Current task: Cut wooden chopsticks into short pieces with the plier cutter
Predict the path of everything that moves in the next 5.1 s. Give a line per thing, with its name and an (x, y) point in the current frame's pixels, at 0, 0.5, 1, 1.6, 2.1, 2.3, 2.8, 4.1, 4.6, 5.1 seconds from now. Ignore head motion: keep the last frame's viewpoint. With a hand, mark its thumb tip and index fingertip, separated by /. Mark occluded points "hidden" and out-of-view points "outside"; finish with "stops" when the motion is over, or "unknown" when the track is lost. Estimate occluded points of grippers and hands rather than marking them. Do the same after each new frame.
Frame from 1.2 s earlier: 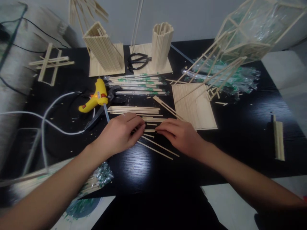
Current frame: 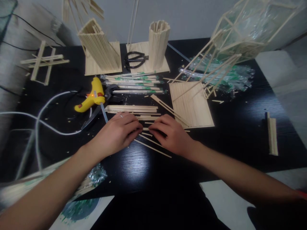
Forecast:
yellow hot glue gun: (95, 96) (95, 96) (95, 96) (96, 94) (89, 97) (105, 118) (116, 124) (120, 125) (124, 125) (128, 126)
left hand: (139, 130)/(142, 130) (143, 131)/(144, 132) (100, 99)/(95, 98) (95, 105)/(93, 94) (99, 112)/(92, 105) (109, 124)/(102, 120) (118, 132)/(115, 129) (122, 134)/(114, 132) unknown
right hand: (152, 130)/(149, 130) (150, 130)/(149, 132) (151, 129)/(149, 132) (153, 130)/(150, 131) (157, 129)/(152, 131) stops

